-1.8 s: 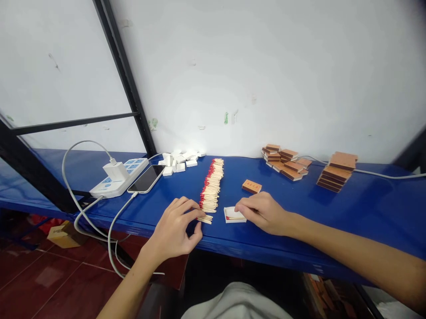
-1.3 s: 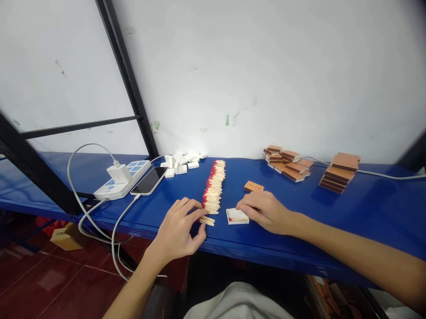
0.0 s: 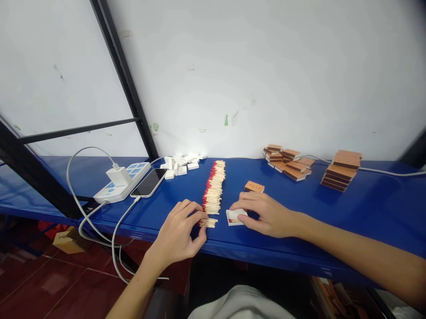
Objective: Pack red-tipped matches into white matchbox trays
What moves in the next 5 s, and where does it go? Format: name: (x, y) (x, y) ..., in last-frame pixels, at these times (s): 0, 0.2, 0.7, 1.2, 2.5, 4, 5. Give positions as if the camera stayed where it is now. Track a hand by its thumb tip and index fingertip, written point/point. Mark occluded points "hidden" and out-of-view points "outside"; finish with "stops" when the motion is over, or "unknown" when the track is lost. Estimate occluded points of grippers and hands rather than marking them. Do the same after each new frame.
left hand: (203, 224)/(209, 222) (204, 224)/(210, 216) (204, 223)/(209, 217) (204, 222)/(208, 215) (205, 223)/(209, 220) (207, 222)/(213, 221) (212, 222)/(212, 226)
right hand: (240, 216)/(232, 214) (238, 227)/(226, 215) (236, 243)/(217, 216) (236, 242)/(217, 218) (235, 241)/(217, 220) (242, 229)/(223, 212) (242, 232)/(226, 213)

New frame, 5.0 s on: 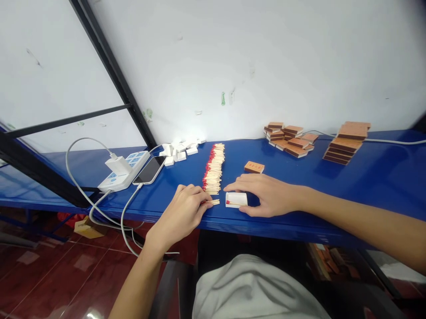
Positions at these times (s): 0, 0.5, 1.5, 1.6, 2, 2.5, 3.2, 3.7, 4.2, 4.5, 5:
small bunch of red-tipped matches: (212, 203) (213, 202) (215, 202) (215, 203) (216, 203) (216, 203) (235, 194) (238, 197) (238, 198) (236, 199) (235, 201)
left hand: (212, 202)/(212, 206) (211, 201)/(215, 204) (211, 203)/(215, 205) (211, 204)/(215, 206) (210, 205)/(216, 207) (203, 208)/(216, 208) (223, 200)/(235, 199) (236, 195)/(241, 198) (233, 201)/(237, 201) (226, 206)/(228, 196) (227, 208)/(230, 197)
right hand: (241, 209)/(225, 193) (242, 209)/(225, 193) (242, 208)/(225, 193) (241, 208)/(225, 193) (242, 209)/(225, 193) (242, 209)/(225, 193) (244, 209)/(222, 170) (243, 209)/(221, 174) (243, 210)/(222, 177) (243, 210)/(236, 198) (241, 209)/(232, 205)

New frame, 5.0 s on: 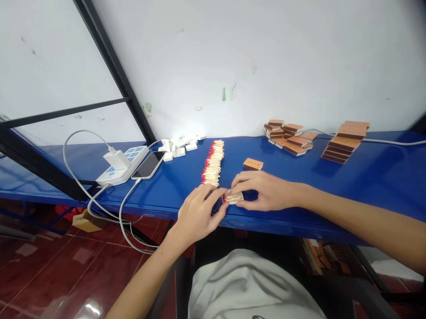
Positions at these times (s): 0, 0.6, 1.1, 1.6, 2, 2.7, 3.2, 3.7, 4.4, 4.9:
left hand: (225, 203)/(228, 193) (224, 203)/(227, 197) (225, 203)/(226, 201) (226, 203)/(227, 196) (225, 204)/(227, 196) (198, 197)/(206, 196) (206, 197)/(208, 193) (204, 195)/(206, 191) (202, 194)/(202, 193) (200, 195)/(203, 193)
right hand: (238, 204)/(229, 201) (236, 203)/(229, 203) (237, 205)/(230, 198) (238, 204)/(229, 202) (240, 201)/(227, 193) stops

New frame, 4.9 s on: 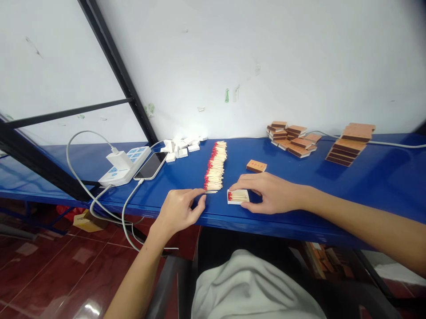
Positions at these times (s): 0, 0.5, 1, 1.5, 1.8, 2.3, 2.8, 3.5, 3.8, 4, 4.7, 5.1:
single red-tipped match: (210, 191) (211, 191) (211, 198) (213, 197) (213, 197) (213, 197) (213, 197) (212, 206) stops
left hand: (204, 197)/(206, 195) (206, 198)/(209, 194) (208, 197)/(210, 202) (210, 199)/(213, 191) (211, 200)/(214, 191) (211, 200)/(214, 191) (211, 200)/(214, 193) (211, 200)/(214, 196) (210, 199)/(213, 192) (211, 199)/(213, 193) (210, 199)/(213, 198) (205, 197)/(210, 197)
right hand: (245, 205)/(230, 195) (244, 204)/(230, 195) (245, 205)/(230, 195) (245, 205)/(230, 195) (245, 205)/(230, 194) (245, 205)/(230, 195) (245, 204)/(230, 194) (244, 203)/(230, 194) (245, 203)/(230, 194) (244, 209)/(226, 195) (230, 214)/(213, 193) (224, 216)/(211, 198)

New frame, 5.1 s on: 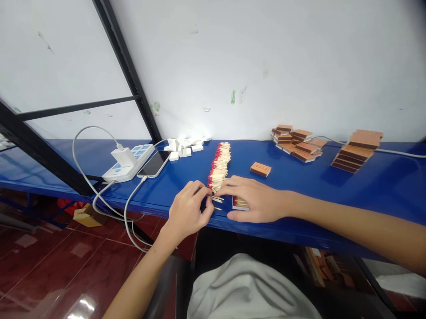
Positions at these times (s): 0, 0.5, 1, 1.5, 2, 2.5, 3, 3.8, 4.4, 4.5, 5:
right hand: (228, 217)/(215, 199) (224, 216)/(214, 203) (227, 214)/(218, 204) (228, 214)/(218, 206) (228, 215)/(218, 206) (229, 193)/(223, 192) (227, 200)/(221, 199) (226, 202)/(221, 198) (231, 192)/(224, 192) (232, 191)/(225, 191) (234, 195)/(231, 201)

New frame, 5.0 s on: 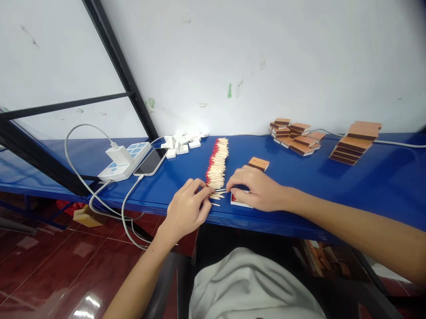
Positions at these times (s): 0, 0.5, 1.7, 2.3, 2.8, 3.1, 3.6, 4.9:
left hand: (207, 196)/(215, 192) (206, 196)/(214, 192) (205, 196)/(213, 188) (205, 196)/(213, 188) (204, 196)/(212, 192) (204, 196)/(212, 194) (215, 220)/(224, 218) (215, 232)/(224, 237)
right hand: (232, 191)/(229, 197) (231, 195)/(224, 198) (230, 195)/(226, 194) (241, 222)/(218, 225) (231, 211)/(232, 212) (230, 202)/(233, 206) (235, 233)/(214, 236) (241, 229)/(235, 244)

